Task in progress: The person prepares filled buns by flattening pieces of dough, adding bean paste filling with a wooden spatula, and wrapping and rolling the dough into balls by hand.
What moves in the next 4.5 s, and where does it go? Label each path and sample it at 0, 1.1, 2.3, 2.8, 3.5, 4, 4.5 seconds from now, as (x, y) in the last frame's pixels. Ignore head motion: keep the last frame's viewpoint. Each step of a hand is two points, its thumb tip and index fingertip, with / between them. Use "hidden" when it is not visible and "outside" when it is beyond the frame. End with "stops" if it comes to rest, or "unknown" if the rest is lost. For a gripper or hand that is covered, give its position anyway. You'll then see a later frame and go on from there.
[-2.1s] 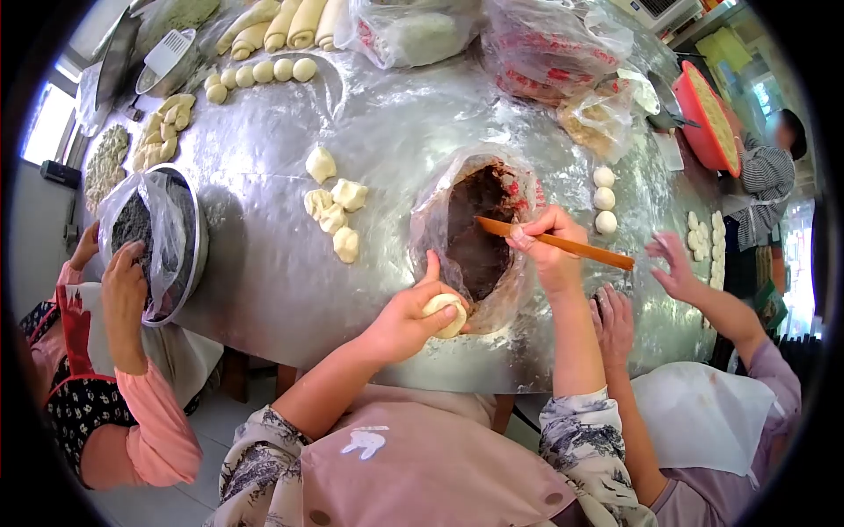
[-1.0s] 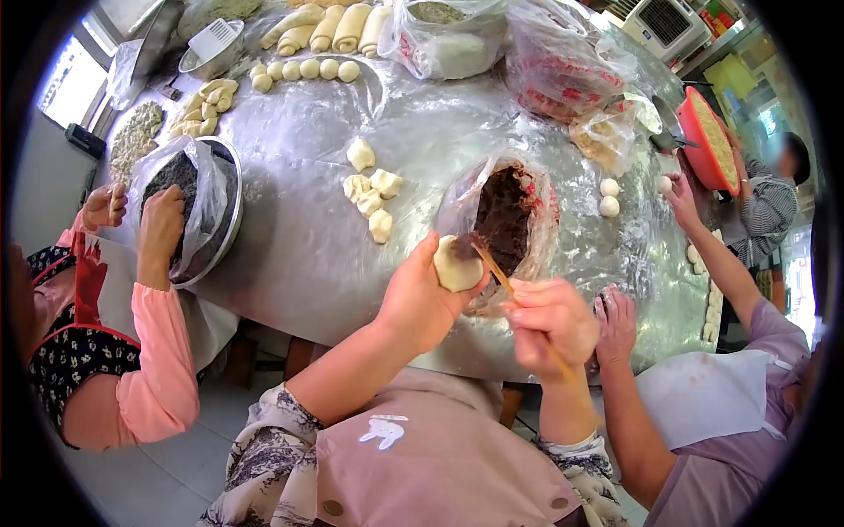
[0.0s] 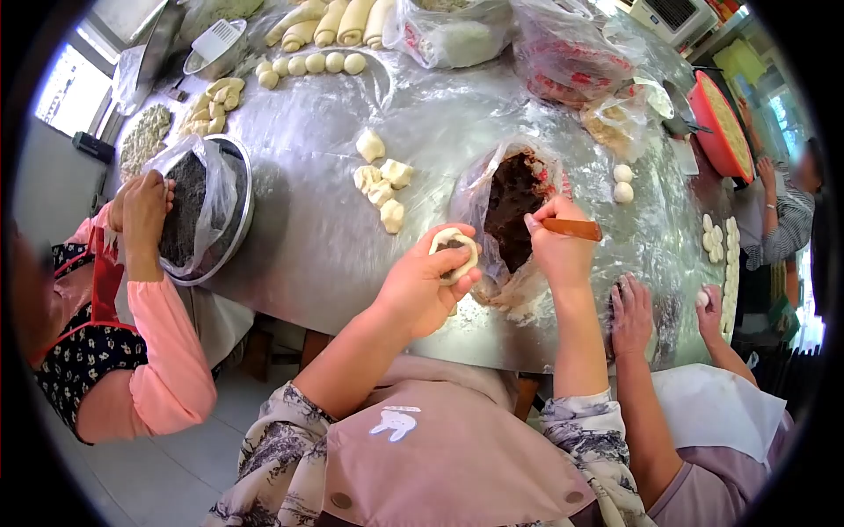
white dough bun: (452, 254) (506, 272) hidden hidden (322, 312) (341, 277) (384, 289)
left hand: (460, 243)/(468, 232) (467, 272)/(480, 243) (464, 336)/(482, 270) (452, 317)/(459, 300) (319, 232)/(352, 286) (325, 224)/(391, 200) (447, 271)/(461, 239)
right hand: (530, 215)/(545, 218) (503, 286)/(513, 214) (455, 278)/(487, 213) (439, 314)/(443, 303) (413, 323)/(411, 302) (431, 267)/(420, 243) (469, 260)/(424, 266)

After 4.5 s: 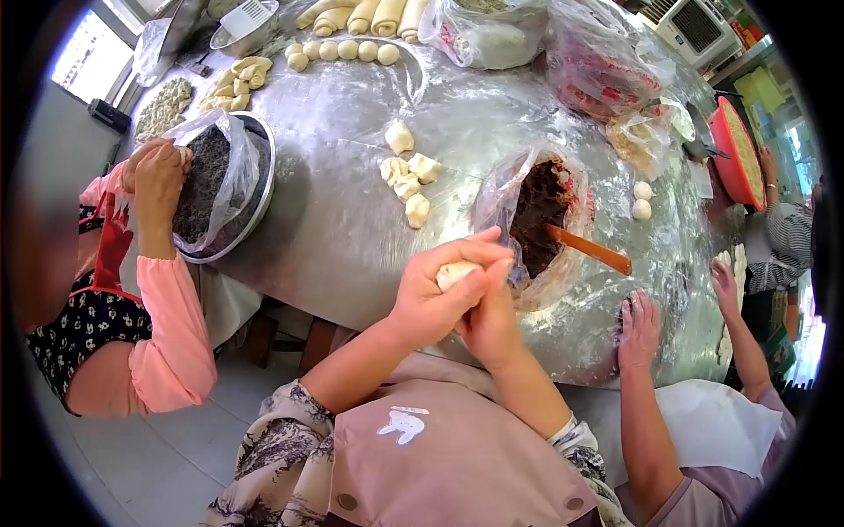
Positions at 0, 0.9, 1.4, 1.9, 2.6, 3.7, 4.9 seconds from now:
white dough bun: (458, 277) (645, 272) (670, 197) (719, 232) (719, 232) (719, 232) hidden
white dough bun: (641, 209) (641, 209) (641, 209) (641, 209) (641, 209) (579, 313) (501, 324)
left hand: (482, 268)/(495, 238) (383, 201)/(427, 192) (368, 212)/(382, 201) (374, 210)/(383, 198) (382, 215)/(384, 203) (421, 262)/(425, 239) (493, 304)/(526, 301)
right hand: (500, 260)/(451, 263) (623, 290)/(604, 272) (640, 202)/(655, 210) (636, 216)/(669, 219) (578, 300)/(593, 293) (575, 315)/(600, 301) (505, 344)/(507, 282)

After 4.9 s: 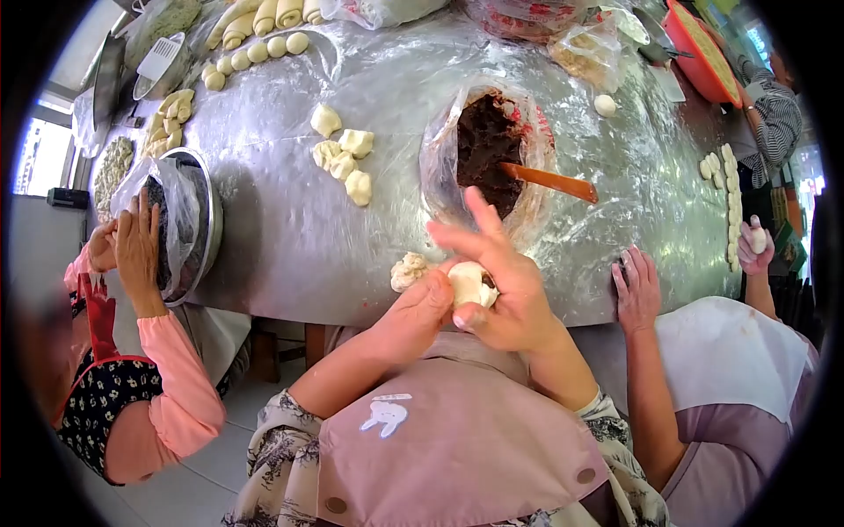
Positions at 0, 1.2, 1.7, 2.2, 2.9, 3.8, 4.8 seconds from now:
white dough bun: (470, 285) (455, 274) (473, 266) (467, 278) (443, 279) (440, 286) (438, 292)
left hand: (439, 272)/(486, 256) (459, 276)/(485, 250) (441, 258)/(483, 242) (438, 264)/(474, 247) (427, 279)/(462, 244) (445, 307)/(459, 239) (398, 273)/(464, 257)
right hand: (453, 317)/(448, 243) (429, 308)/(446, 243) (471, 254)/(466, 241) (460, 271)/(448, 251) (488, 275)/(446, 228) (474, 256)/(446, 251) (441, 296)/(427, 245)

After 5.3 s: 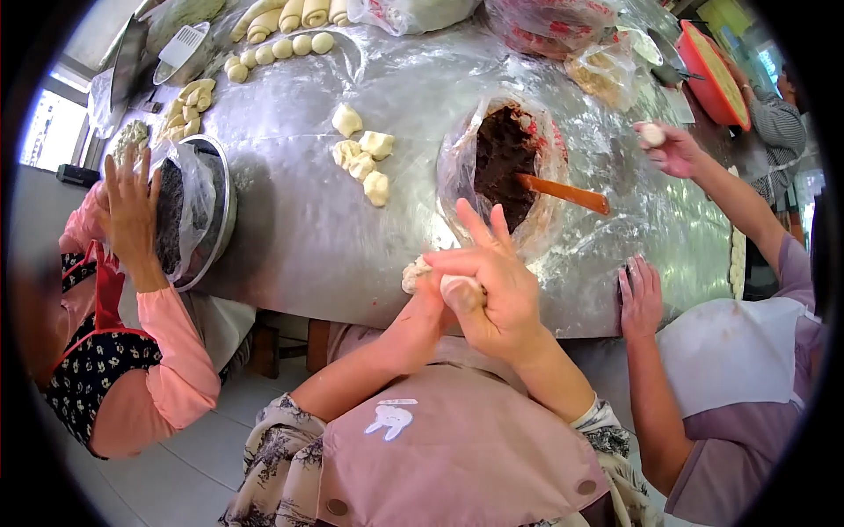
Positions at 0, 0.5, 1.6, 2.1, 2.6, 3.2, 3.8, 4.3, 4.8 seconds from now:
white dough bun: (459, 289) (459, 296) (463, 317) (485, 288) (481, 279) (479, 273) (490, 282) (486, 291) (661, 217)
left hand: (436, 276)/(471, 249) (439, 299)/(484, 265) (436, 306)/(483, 267) (489, 311)/(484, 261) (483, 278)/(489, 261) (469, 287)/(454, 257) (468, 272)/(464, 264) (472, 276)/(475, 273) (426, 261)/(438, 242)
right hand: (454, 294)/(439, 247) (467, 303)/(447, 248) (481, 313)/(446, 261) (522, 266)/(471, 268) (499, 270)/(466, 254) (488, 288)/(494, 251) (472, 304)/(488, 254) (514, 281)/(479, 259) (656, 200)/(656, 204)

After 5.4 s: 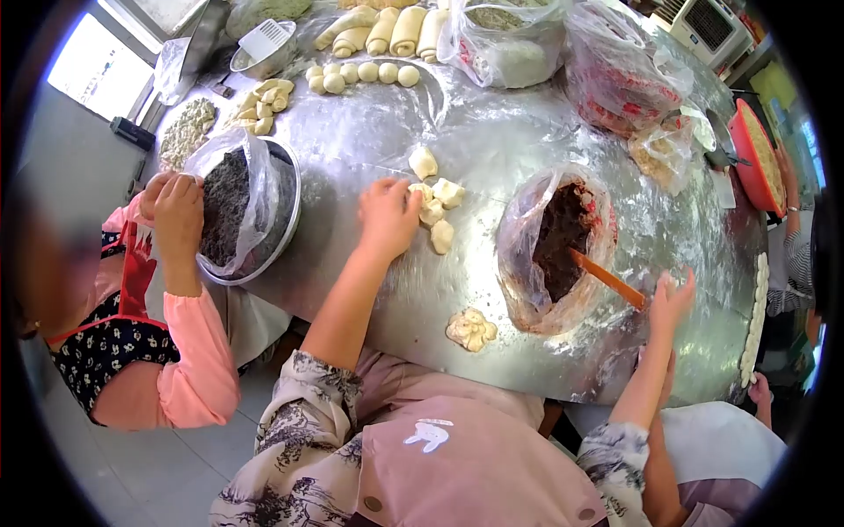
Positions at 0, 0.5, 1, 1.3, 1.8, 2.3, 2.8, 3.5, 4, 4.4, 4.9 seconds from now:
wooden spatula: (608, 278) (608, 278) (608, 278) (608, 278) (601, 298) (646, 302) (641, 252) (639, 247) (634, 262) (630, 312) (531, 379)
white dough piece: (417, 195) (377, 255) (387, 263) (393, 267) (403, 274) (421, 292) (521, 309) (534, 307) (532, 309) (510, 287) (510, 283)
left hand: (413, 196)/(400, 181) (382, 267)/(382, 241) (406, 265)/(408, 253) (426, 274)/(405, 228) (420, 281)/(397, 240) (416, 276)/(429, 271) (529, 310)/(539, 305) (543, 306)/(555, 307) (540, 308)/(552, 307) (512, 271)/(524, 264) (490, 248)/(517, 259)
right hand: (670, 274)/(689, 269) (624, 305)/(639, 291) (619, 312)/(635, 295) (600, 293)/(625, 264) (584, 277)/(590, 272) (635, 280)/(638, 287) (620, 230)/(629, 236) (619, 236)/(628, 241) (615, 251)/(626, 257) (609, 294)/(619, 307) (516, 370)/(519, 369)

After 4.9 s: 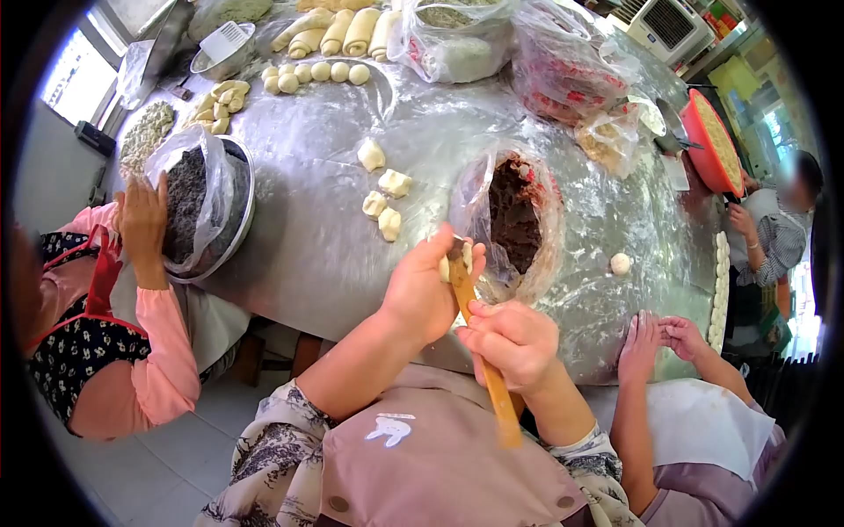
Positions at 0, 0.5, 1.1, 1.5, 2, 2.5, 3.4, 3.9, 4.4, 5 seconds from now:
wooden spatula: (481, 343) (567, 237) stops
white dough piece: (456, 260) (429, 245) (478, 281) (480, 276) (462, 274) (464, 283) (470, 290) (488, 297) (452, 290) (426, 284)
left hand: (434, 226)/(461, 236) (408, 219)/(436, 216) (471, 260)/(498, 259) (474, 265)/(492, 237) (458, 287)/(480, 256) (436, 268)/(469, 246) (459, 294)/(474, 266) (375, 260)/(435, 214) (425, 239)/(454, 270) (397, 247)/(438, 220)
right hand: (467, 340)/(470, 337) (544, 225)/(551, 232) (449, 322)/(492, 242) (515, 263)/(486, 245) (471, 285)/(457, 235) (434, 340)/(481, 235) (468, 313)/(483, 230) (469, 267)/(467, 249) (526, 302)/(502, 210) (444, 289)/(432, 263)

